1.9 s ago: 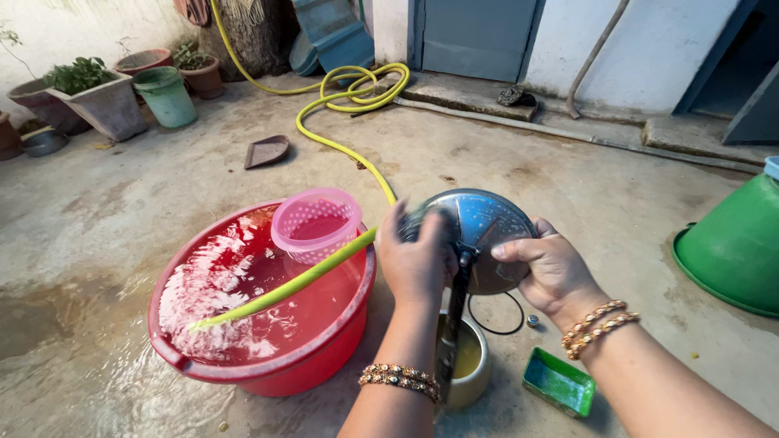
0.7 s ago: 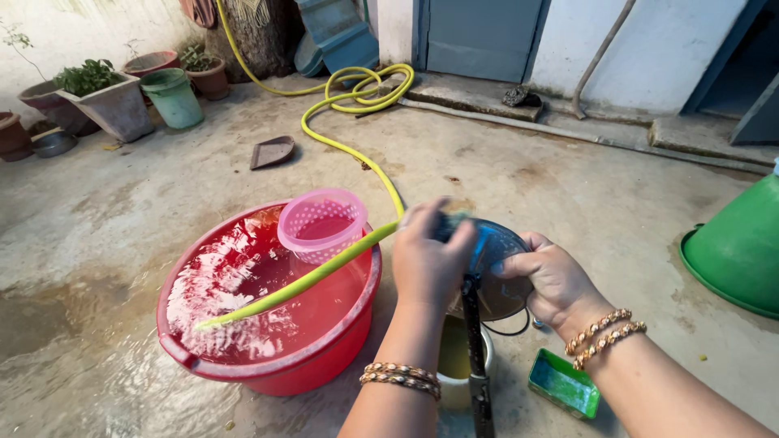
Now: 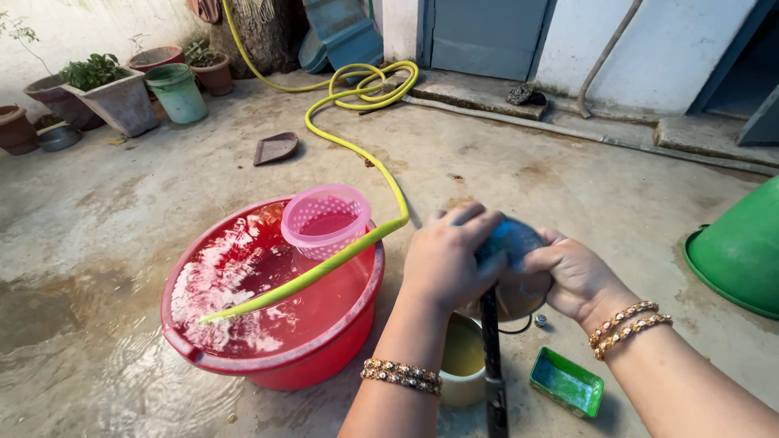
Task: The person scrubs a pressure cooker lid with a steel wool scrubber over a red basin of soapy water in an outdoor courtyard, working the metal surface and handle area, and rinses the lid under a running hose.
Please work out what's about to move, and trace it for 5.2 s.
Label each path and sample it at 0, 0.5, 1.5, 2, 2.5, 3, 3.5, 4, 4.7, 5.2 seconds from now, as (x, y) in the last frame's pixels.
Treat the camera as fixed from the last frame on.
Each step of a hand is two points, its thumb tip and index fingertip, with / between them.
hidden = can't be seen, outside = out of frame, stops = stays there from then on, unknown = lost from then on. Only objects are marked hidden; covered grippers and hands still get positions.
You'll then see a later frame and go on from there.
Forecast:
steel pressure cooker lid with black handle: (502, 268) (486, 248) (485, 253) (486, 238) (482, 250) (475, 276) (485, 243) (495, 246) (469, 273) (486, 238)
steel wool scrubber: (428, 237) (430, 240) (437, 252) (438, 239) (427, 231) (451, 238) (440, 239) (435, 242) (447, 214) (440, 218)
left hand: (501, 262)/(498, 218) (433, 224)/(417, 220) (424, 227)/(423, 231) (434, 220)/(415, 222) (438, 214)/(400, 207) (468, 241)/(443, 215) (446, 224)/(418, 221) (441, 221)/(411, 219) (466, 220)/(441, 194) (450, 212)/(425, 197)
right hand: (524, 265)/(511, 244) (517, 251)/(518, 227) (513, 242)/(509, 230) (495, 253)/(482, 250) (493, 257)/(483, 254) (485, 279)/(472, 279) (497, 256)/(486, 252) (502, 253)/(489, 251) (478, 278)/(468, 265) (490, 264)/(477, 246)

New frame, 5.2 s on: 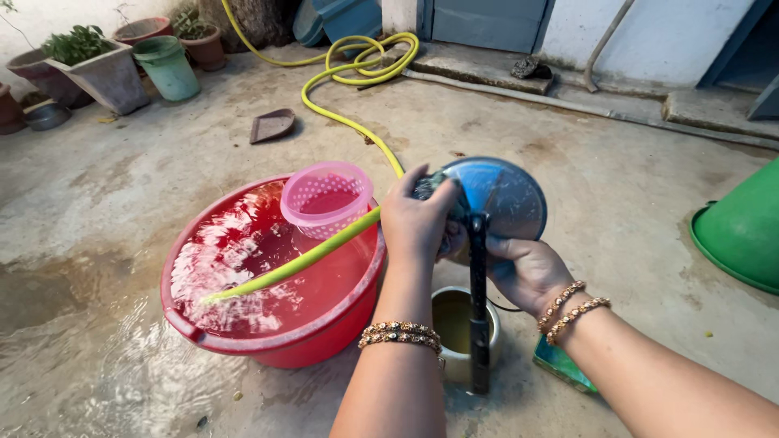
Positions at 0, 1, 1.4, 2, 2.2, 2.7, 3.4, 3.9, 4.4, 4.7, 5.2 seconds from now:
steel pressure cooker lid with black handle: (487, 212) (478, 217) (499, 192) (500, 190) (505, 193) (483, 216) (524, 183) (497, 181) (451, 164) (437, 184) (401, 191)
steel wool scrubber: (439, 191) (449, 180) (447, 199) (445, 195) (453, 211) (442, 186) (501, 235) (498, 268) (472, 233) (475, 236) (457, 235)
left hand: (450, 184)/(424, 170) (464, 181)/(440, 149) (458, 185)/(438, 172) (454, 178)/(431, 166) (455, 194)/(439, 182) (457, 182)/(429, 157) (516, 227)/(488, 213) (500, 226)/(509, 237) (446, 206)/(450, 202) (457, 209)/(477, 212) (426, 204)/(468, 193)
right hand: (490, 238)/(477, 220) (487, 237)/(476, 217) (502, 219)/(488, 203) (506, 219)/(492, 201) (507, 220)/(493, 203) (494, 236)/(477, 217) (524, 197)/(514, 202) (507, 201)/(509, 193) (456, 239)/(464, 219) (462, 236)/(458, 235) (444, 251)/(454, 206)

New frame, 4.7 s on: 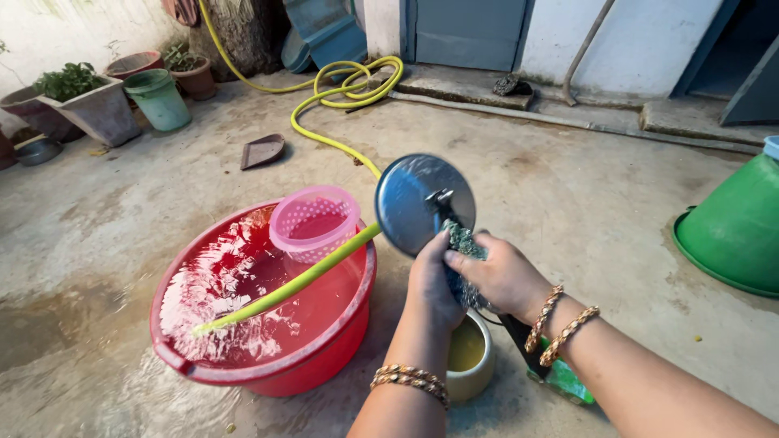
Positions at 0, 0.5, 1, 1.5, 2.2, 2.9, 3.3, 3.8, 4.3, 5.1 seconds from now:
steel pressure cooker lid with black handle: (425, 206) (390, 215) (387, 212) (421, 217) (396, 215) (387, 211) (368, 231) (449, 238) (481, 254) (465, 244)
steel wool scrubber: (464, 255) (445, 257) (471, 263) (441, 244) (458, 273) (443, 289) (432, 308) (487, 247) (457, 257) hidden
left hand: (445, 229)/(465, 232) (415, 226)/(455, 213) (429, 231)/(444, 229) (437, 241)/(460, 234) (396, 238)/(424, 225) (443, 240)/(442, 243) (396, 217)/(398, 241) (425, 239)/(424, 231) (431, 232)/(463, 228) (426, 236)/(449, 225)
right hand: (450, 257)/(448, 255) (433, 273)/(441, 229) (467, 261)/(468, 236) (435, 261)/(432, 233) (439, 271)/(441, 261) (439, 308)/(439, 268) (439, 326)/(427, 292) (482, 253)/(483, 227) (451, 279)/(440, 252) (466, 260)/(439, 232)

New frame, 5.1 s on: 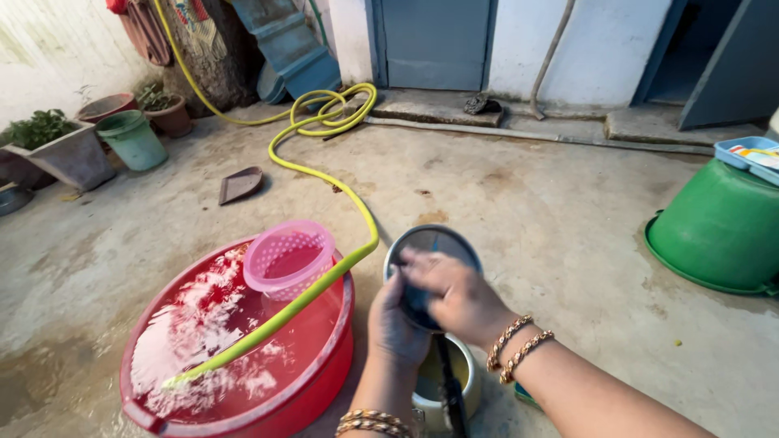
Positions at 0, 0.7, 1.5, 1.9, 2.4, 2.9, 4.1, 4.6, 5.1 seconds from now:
steel pressure cooker lid with black handle: (432, 276) (453, 274) (467, 280) (440, 275) (430, 284) (424, 282) (438, 286) (450, 286) (457, 287)
steel wool scrubber: hidden hidden (436, 263) (416, 272) (411, 284) (405, 290) (422, 285) hidden hidden
left hand: (392, 272)/(415, 258) (407, 268)/(434, 254) (418, 273)/(444, 259) (383, 268)/(418, 253) (380, 266)/(412, 256) (392, 268)/(411, 260) (403, 271)/(417, 257) (404, 269)/(428, 256) (399, 260)/(434, 255)
right hand: (433, 294)/(403, 269) (425, 270)/(420, 246) (432, 266)/(438, 244) (411, 288)/(401, 267) (416, 306)/(400, 286) (415, 303)/(404, 270) (426, 286)/(413, 269) (425, 292)/(418, 276) (421, 289)/(420, 277)

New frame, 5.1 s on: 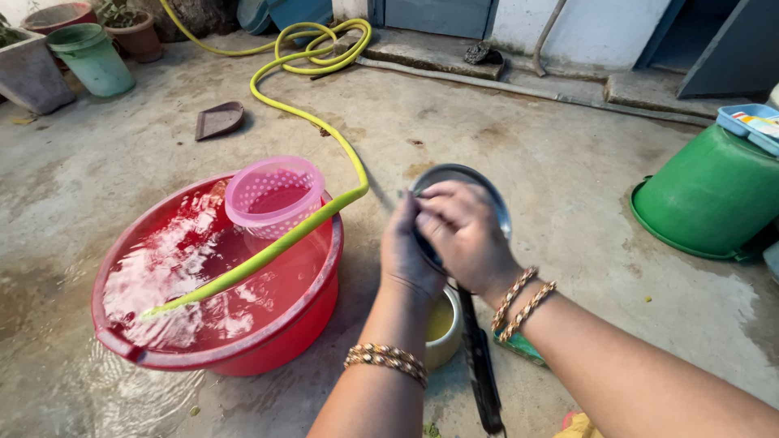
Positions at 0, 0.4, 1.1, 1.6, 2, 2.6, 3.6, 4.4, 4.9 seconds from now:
steel pressure cooker lid with black handle: (460, 220) (475, 231) (474, 225) (472, 240) (475, 230) (474, 231) (465, 216) stops
steel wool scrubber: hidden hidden hidden (448, 227) (482, 194) (487, 194) (443, 185) (450, 188) (439, 188)
left hand: (403, 188)/(439, 186) (453, 212)/(461, 189) (431, 205)/(450, 184) (419, 198)/(457, 197) (449, 229)/(467, 202) (452, 241)/(470, 191) (413, 196)/(443, 182) (390, 196)/(440, 180) (383, 192)/(435, 175)
right hand: (424, 219)/(424, 207) (461, 198)/(468, 179) (458, 195)/(464, 188) (434, 241)/(432, 222) (457, 185)/(469, 178) (464, 181)/(479, 177) (437, 218)/(422, 192) (437, 215)/(421, 186) (433, 226)/(412, 196)

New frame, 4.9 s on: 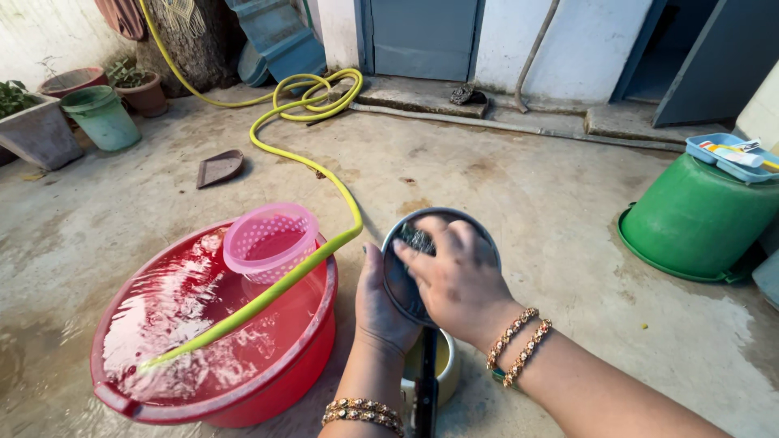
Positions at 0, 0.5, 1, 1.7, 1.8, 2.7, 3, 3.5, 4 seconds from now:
steel wool scrubber: (417, 241) (430, 249) (424, 258) (440, 247) (439, 247) (432, 250) (426, 255) stops
left hand: (367, 246)/(415, 227) (370, 247)/(412, 235) (369, 249)/(414, 242) (385, 249)/(421, 235) (386, 249)/(421, 235) (386, 253)/(426, 238) (369, 249)/(421, 240) (363, 251)/(422, 245) (367, 251)/(415, 235)
right hand: (415, 277)/(393, 249) (418, 284)/(390, 258) (417, 292)/(394, 275) (423, 278)/(409, 251) (422, 268)/(418, 239) (422, 273)/(406, 242) (425, 292)/(394, 270) (417, 298)/(392, 290) (418, 282)/(395, 253)

